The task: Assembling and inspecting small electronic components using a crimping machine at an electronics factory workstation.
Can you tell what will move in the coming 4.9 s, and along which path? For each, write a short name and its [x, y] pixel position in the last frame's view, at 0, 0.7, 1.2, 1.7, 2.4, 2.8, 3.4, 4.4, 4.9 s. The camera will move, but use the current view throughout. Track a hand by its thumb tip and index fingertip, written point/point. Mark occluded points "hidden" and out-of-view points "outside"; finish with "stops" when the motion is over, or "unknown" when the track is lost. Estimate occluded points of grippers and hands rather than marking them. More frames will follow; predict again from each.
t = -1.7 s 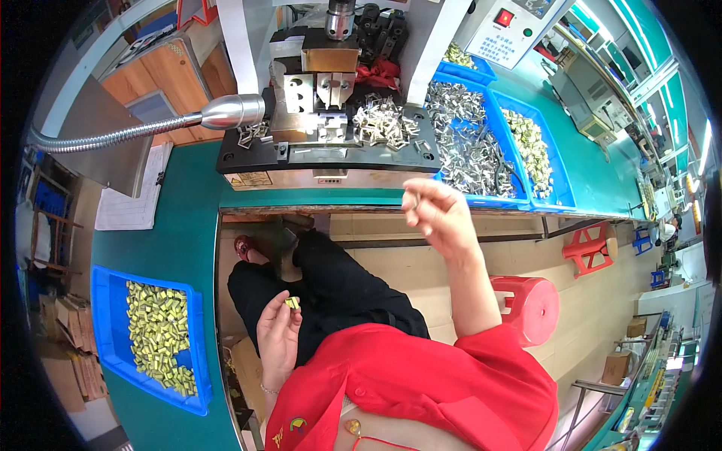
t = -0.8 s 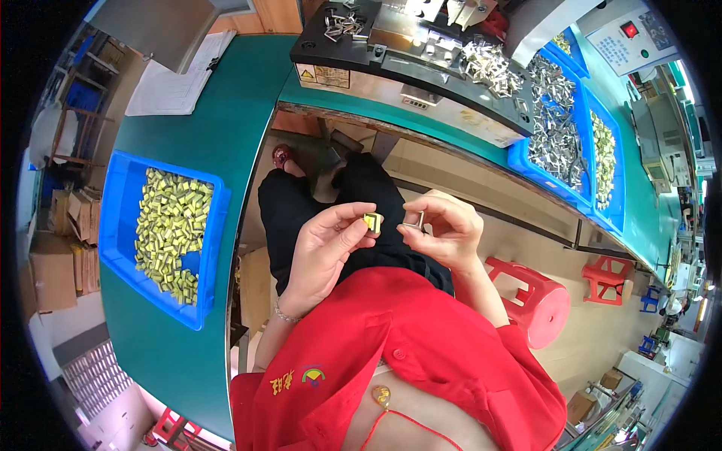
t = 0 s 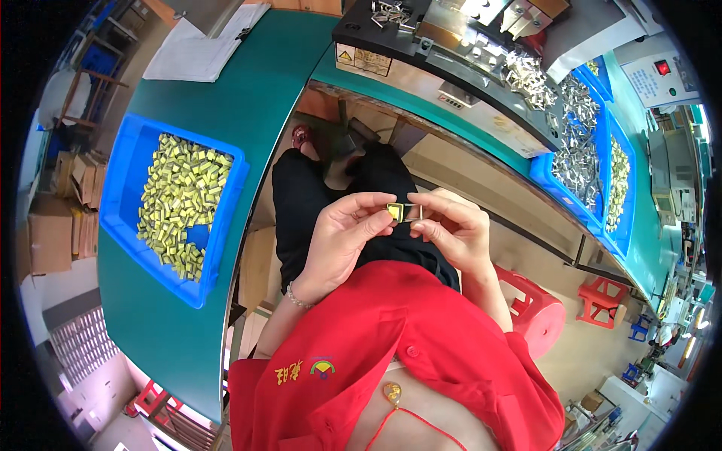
U-shaped metal clip: [414, 212] [414, 217] [412, 219] [412, 223] [411, 220] [412, 219] [411, 221] stops
left hand: [383, 215]/[390, 197] [388, 220]/[392, 203] [388, 223]/[392, 206] [388, 226]/[392, 209] [387, 225]/[391, 208] [387, 224]/[391, 208] [389, 225]/[393, 208] stops
right hand: [415, 224]/[410, 198] [413, 229]/[409, 202] [413, 231]/[408, 205] [412, 235]/[408, 210] [411, 233]/[406, 208] [412, 232]/[406, 208] [412, 235]/[407, 209] [412, 236]/[406, 212] [406, 238]/[402, 215]

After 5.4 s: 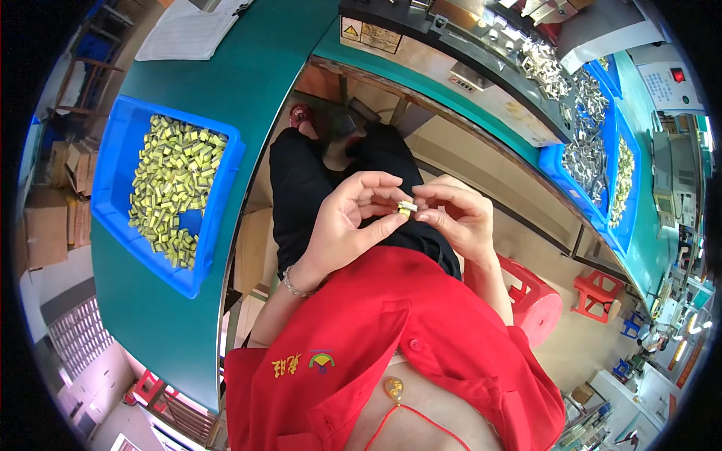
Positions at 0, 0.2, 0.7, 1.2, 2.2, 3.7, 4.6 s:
small yellow-taped transformer bobbin: [405, 210] [408, 227] [403, 200] [407, 205] [403, 207] [406, 181] hidden
U-shaped metal clip: [412, 206] [412, 222] [410, 198] [408, 200] [406, 201] hidden hidden
left hand: [399, 217]/[396, 180] [401, 232]/[405, 191] [400, 211]/[403, 178] [399, 211]/[401, 182] [400, 223]/[401, 193] [400, 190]/[407, 167] [174, 232]/[156, 218]
right hand: [416, 216]/[416, 188] [415, 224]/[411, 201] [419, 211]/[414, 192] [423, 201]/[419, 191] [419, 202]/[412, 198] [414, 186]/[408, 169] [513, 39]/[511, 37]

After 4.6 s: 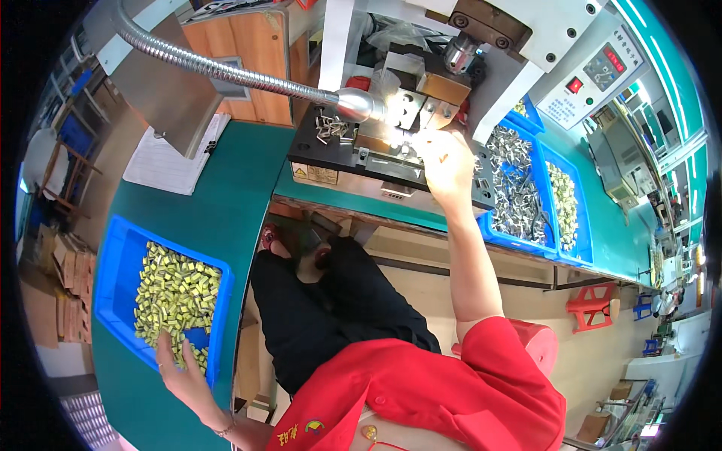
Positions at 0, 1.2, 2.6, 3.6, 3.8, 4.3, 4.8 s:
small yellow-taped transformer bobbin: hidden hidden hidden [210, 332] [338, 303] [364, 294] [364, 297]
U-shaped metal clip: hidden hidden hidden [405, 282] [401, 289] [390, 288] [379, 295]
left hand: [181, 344]/[163, 332] [193, 343]/[186, 334] [201, 355]/[201, 346] [213, 338]/[204, 324] [328, 310]/[326, 289] [353, 299]/[359, 277] [359, 307]/[357, 281]
right hand: [421, 143]/[419, 141] [454, 234]/[457, 227] [429, 246]/[426, 233] [390, 291]/[396, 271] [387, 295]/[391, 278] [390, 299]/[385, 275] [381, 306]/[378, 283]

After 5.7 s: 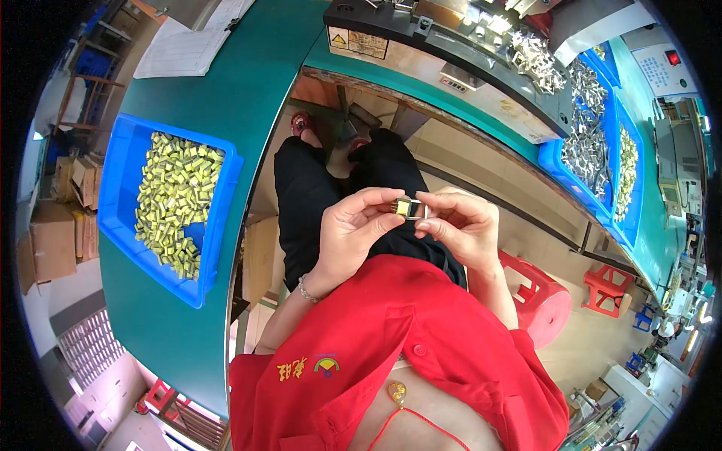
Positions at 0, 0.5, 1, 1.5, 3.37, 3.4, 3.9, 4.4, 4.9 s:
small yellow-taped transformer bobbin: [405, 207] [412, 209] [411, 224] [405, 215] [416, 164] [429, 151] [523, 61] [521, 99] [516, 137]
left hand: [396, 219]/[399, 191] [406, 229]/[407, 197] [410, 233]/[416, 213] [399, 219]/[401, 203] [356, 202]/[356, 168] [346, 202]/[344, 169] [185, 244]/[171, 232] [192, 240]/[180, 227] [207, 231]/[202, 219]
right hand: [421, 223]/[418, 196] [422, 218]/[412, 199] [428, 226]/[407, 218] [429, 209]/[410, 207] [407, 179]/[410, 164] [426, 164]/[431, 149] [497, 43]/[497, 31] [497, 35]/[496, 26] [495, 112]/[501, 101]

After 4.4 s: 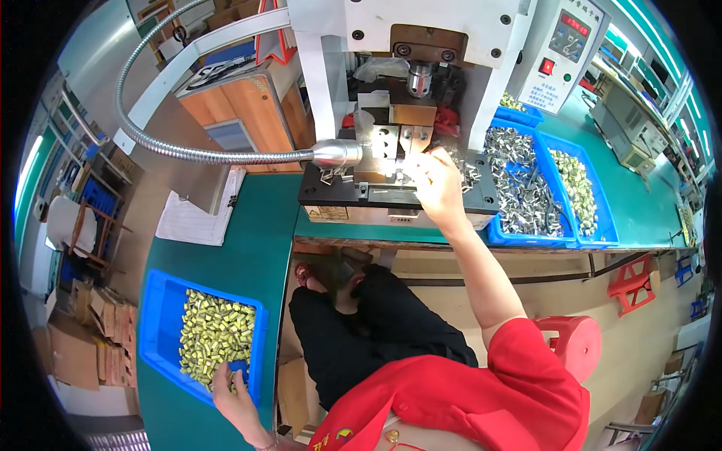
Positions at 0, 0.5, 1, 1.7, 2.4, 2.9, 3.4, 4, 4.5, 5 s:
small yellow-taped transformer bobbin: [446, 208] [454, 237] [505, 212] [489, 172] hidden hidden hidden [418, 323] stops
small yellow-taped transformer bobbin: hidden hidden hidden hidden [315, 328] [377, 317] [381, 321] [374, 319] [383, 323] [385, 325]
U-shaped metal clip: hidden hidden hidden [467, 164] [477, 214] [406, 301] [395, 315] [400, 319] stops
left hand: [235, 374]/[223, 364] [245, 368]/[240, 359] [238, 362]/[235, 358] [213, 360]/[214, 357] [298, 335]/[302, 318] [364, 320]/[372, 308] [371, 325]/[376, 312] [365, 324]/[369, 311] [373, 328]/[377, 314] [376, 332]/[378, 315]
right hand: [412, 169]/[410, 161] [432, 227]/[433, 217] [483, 203]/[487, 191] [469, 173]/[468, 161] [479, 219]/[466, 202] [409, 302]/[398, 292] [397, 321]/[388, 311] [395, 330]/[391, 312] stops

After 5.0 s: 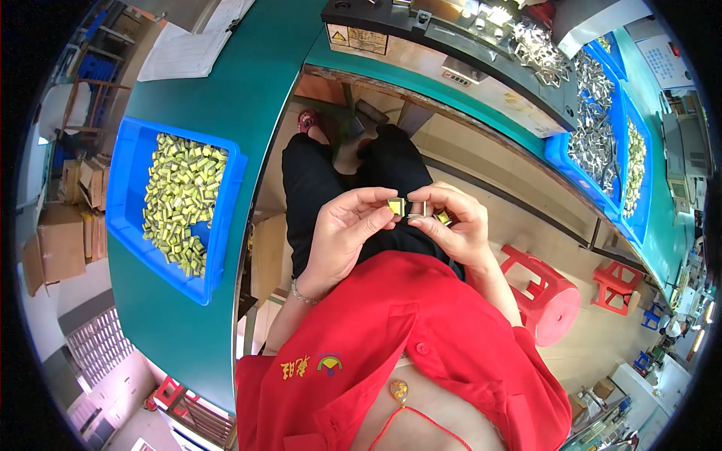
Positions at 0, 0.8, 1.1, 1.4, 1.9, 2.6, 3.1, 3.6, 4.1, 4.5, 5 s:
small yellow-taped transformer bobbin: [443, 216] [442, 218] [440, 218] [437, 214] [441, 216] hidden hidden [442, 212] [446, 214] [488, 182] hidden
small yellow-taped transformer bobbin: [397, 206] [399, 210] [401, 211] [405, 209] [411, 210] [404, 220] [410, 209] [402, 205] [402, 201] [399, 199] [376, 196]
U-shaped metal clip: [419, 209] [416, 212] [415, 213] [414, 210] [417, 208] [409, 218] [414, 207] [410, 203] [406, 200] hidden hidden
left hand: [383, 213]/[391, 191] [389, 213]/[395, 195] [391, 215]/[397, 196] [393, 214]/[394, 190] [403, 232]/[405, 195] [406, 230]/[409, 209] [405, 222]/[406, 200] [395, 214]/[399, 197] [396, 212]/[397, 190] [392, 208]/[392, 191] [376, 208]/[374, 184]
right hand: [410, 222]/[412, 196] [409, 227]/[408, 199] [406, 230]/[406, 200] [402, 228]/[402, 196] [414, 222]/[408, 199] [418, 215]/[404, 218] [424, 205]/[401, 207] [415, 215]/[413, 191] [412, 213]/[414, 189] [456, 164]/[459, 153] [481, 27]/[485, 15]

